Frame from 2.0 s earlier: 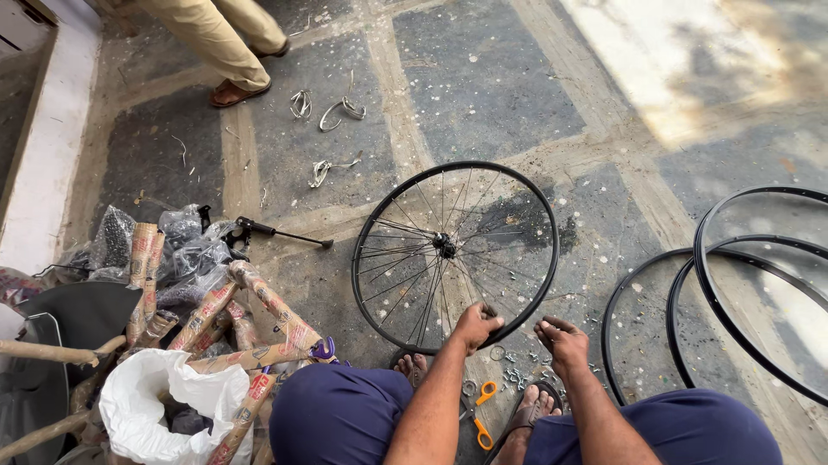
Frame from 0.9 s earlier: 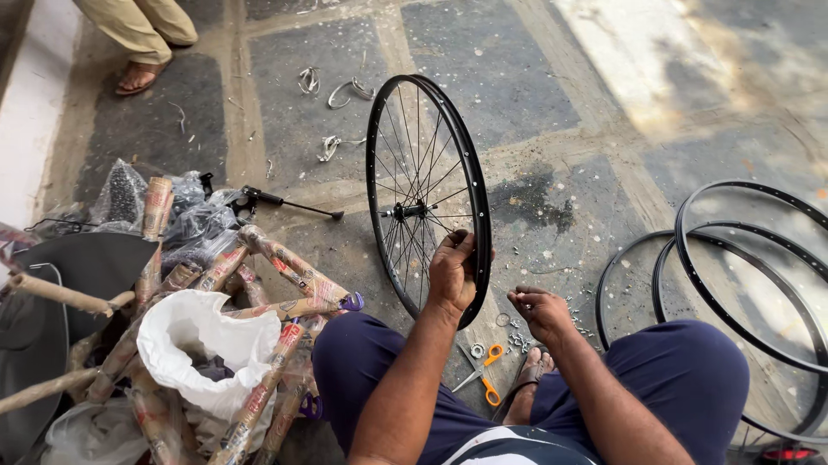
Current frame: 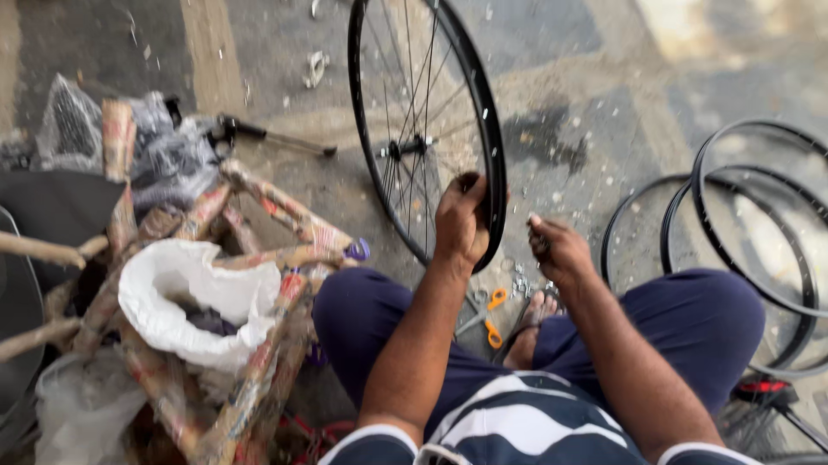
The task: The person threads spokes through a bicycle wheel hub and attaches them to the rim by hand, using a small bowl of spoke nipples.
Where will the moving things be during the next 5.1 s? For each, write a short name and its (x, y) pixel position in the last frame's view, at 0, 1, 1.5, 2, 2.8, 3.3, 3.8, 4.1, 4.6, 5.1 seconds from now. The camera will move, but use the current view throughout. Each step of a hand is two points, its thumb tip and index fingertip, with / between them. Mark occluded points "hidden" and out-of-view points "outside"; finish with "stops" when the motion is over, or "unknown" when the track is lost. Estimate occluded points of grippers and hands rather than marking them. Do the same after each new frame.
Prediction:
left hand: (481, 178)/(482, 174) (473, 175)/(471, 168) (471, 172)/(468, 166) (461, 172)/(463, 162) (458, 177)/(461, 165) (464, 170)/(464, 165) (482, 186)/(479, 167) (484, 178)/(491, 172) (489, 180)/(494, 168) (402, 172)/(392, 179)
right hand: (535, 221)/(531, 219) (496, 185)/(498, 181) (488, 187)/(490, 177) (477, 178)/(482, 165) (443, 126)/(455, 136) (449, 127)/(461, 138) (460, 124)/(472, 136) (459, 134)/(472, 145) (462, 129)/(469, 129) (431, 96)/(441, 88)

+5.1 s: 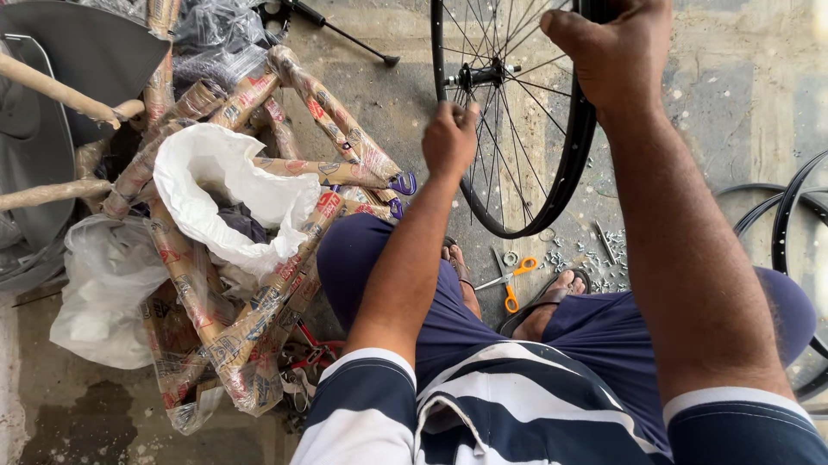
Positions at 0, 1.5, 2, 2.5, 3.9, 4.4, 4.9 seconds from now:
black spoked bicycle wheel: (507, 75) (496, 80) (519, 68) (523, 56) (523, 71) (515, 82) (512, 83)
left hand: (470, 106)/(457, 111) (442, 118)/(437, 116) (509, 147)/(494, 169) (542, 142)/(544, 138) (556, 131)/(563, 132) (557, 137)/(555, 130) (556, 135)/(553, 131)
right hand: (554, 19)/(571, 11) (539, 14)/(555, 22) (567, 3)/outside (573, 5)/(588, 18) (615, 205)/(607, 197) (593, 180)/(597, 172) (580, 156)/(584, 151)

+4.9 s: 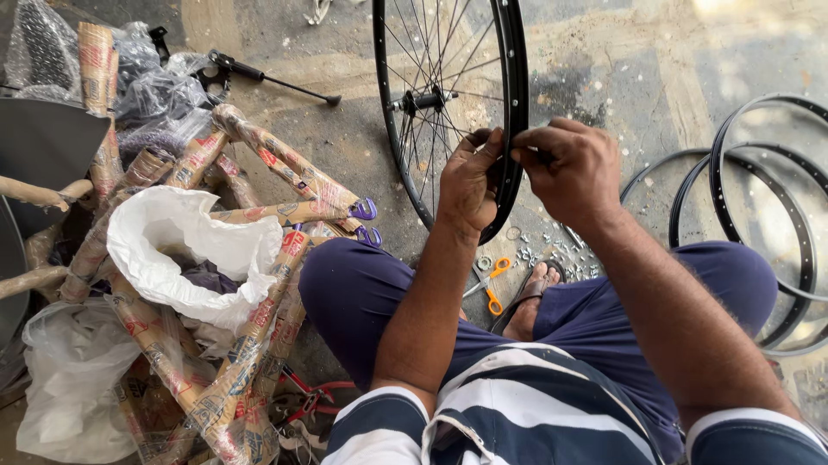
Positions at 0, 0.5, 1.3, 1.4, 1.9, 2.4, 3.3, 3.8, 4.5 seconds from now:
black spoked bicycle wheel: (442, 96) (448, 88) (446, 88) (445, 89) (441, 102) (436, 104) (455, 98) (457, 106) (450, 104)
left hand: (492, 134)/(490, 132) (497, 131)/(491, 126) (489, 137)/(482, 124) (488, 134)/(479, 126) (484, 140)/(479, 127) (479, 137)/(476, 124) (469, 149)/(469, 151) (499, 148)/(504, 142) (494, 143)/(497, 137)
right hand: (516, 147)/(518, 142) (519, 148)/(536, 140) (541, 208)/(533, 203) (541, 206)/(534, 203) (547, 187)/(543, 196) (537, 191)/(537, 186) (518, 88)/(516, 103) (558, 142)/(550, 132) (560, 195)/(547, 184)

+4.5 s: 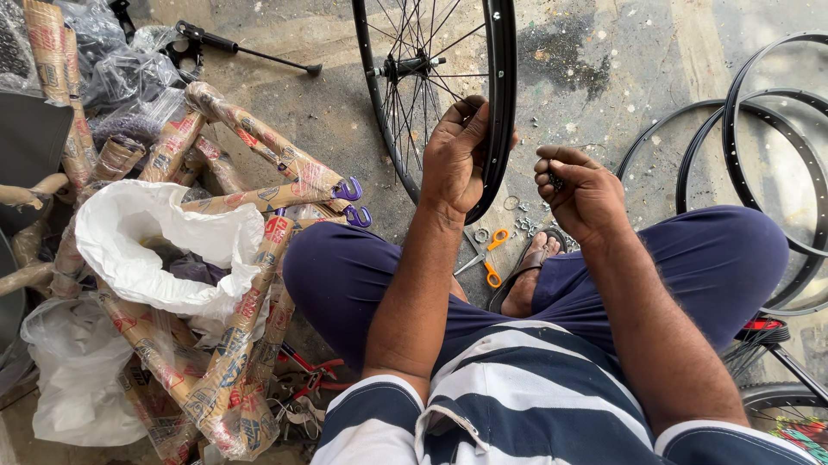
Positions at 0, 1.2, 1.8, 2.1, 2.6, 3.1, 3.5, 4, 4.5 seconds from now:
black spoked bicycle wheel: (431, 67) (423, 62) (429, 38) (433, 43) (427, 46) (430, 46) (432, 49) (431, 49) (425, 58)
left hand: (480, 109)/(485, 102) (478, 107)/(480, 97) (469, 106)/(477, 96) (459, 108)/(471, 91) (466, 110)/(472, 96) (473, 106)/(475, 93) (476, 103)/(480, 90) (481, 102)/(485, 94) (461, 86)/(463, 99)
right hand: (556, 162)/(542, 150) (516, 134)/(514, 125) (493, 128)/(514, 116) (489, 85)/(504, 92) (456, 43)/(479, 60) (462, 36)/(483, 56) (464, 36)/(482, 55) (472, 39)/(487, 54) (476, 33)/(497, 46)

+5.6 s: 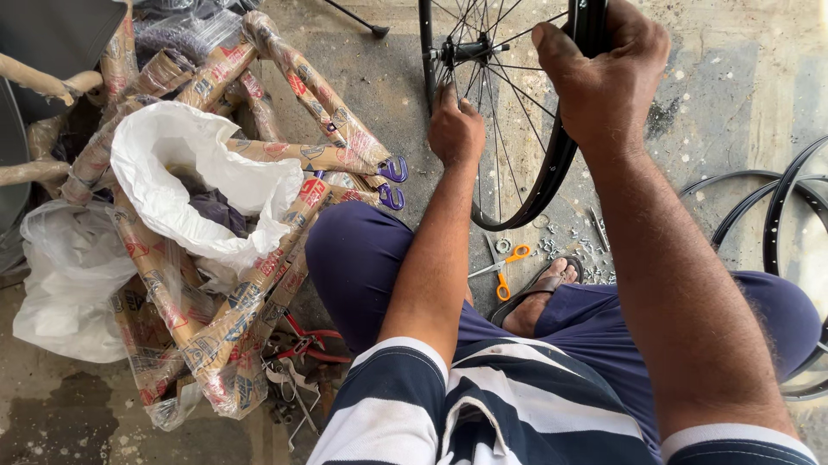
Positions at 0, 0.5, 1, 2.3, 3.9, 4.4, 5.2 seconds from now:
black spoked bicycle wheel: (498, 54) (501, 51) (504, 50) (511, 51) (517, 79) (520, 66) (518, 56)
left hand: (460, 102)/(446, 84) (464, 84)/(445, 74) (471, 108)/(456, 96) (557, 122)/(558, 118) (557, 156)/(558, 146) (559, 147)/(557, 140) (549, 151)/(542, 130)
right hand: (551, 34)/(565, 50) (553, 34)/(574, 54) (565, 28)/(586, 51) (570, 193)/(561, 184) (589, 196)/(594, 187) (582, 178)/(587, 172) unknown

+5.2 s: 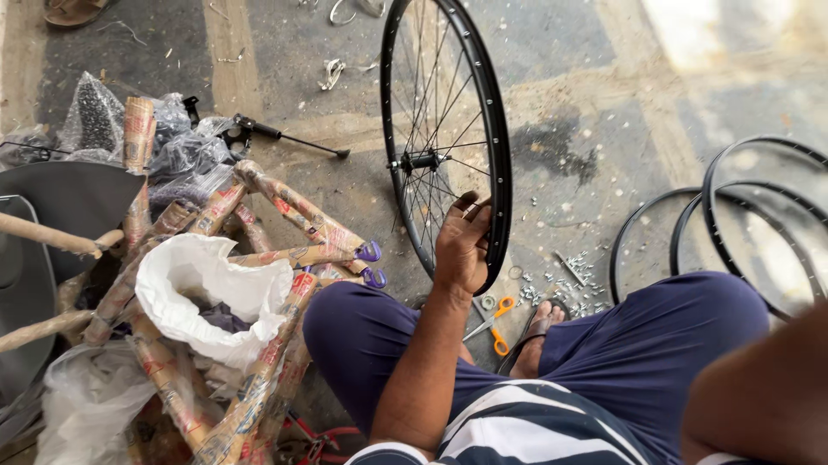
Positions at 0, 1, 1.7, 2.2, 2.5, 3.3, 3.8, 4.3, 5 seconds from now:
left hand: (484, 210)/(477, 197) (478, 192)/(472, 179) (478, 197)/(471, 181) (467, 208)/(458, 203) (475, 213)/(471, 210) (493, 187)/(493, 184) (489, 189)/(491, 183) (491, 194)/(493, 188) (494, 195)/(494, 189)

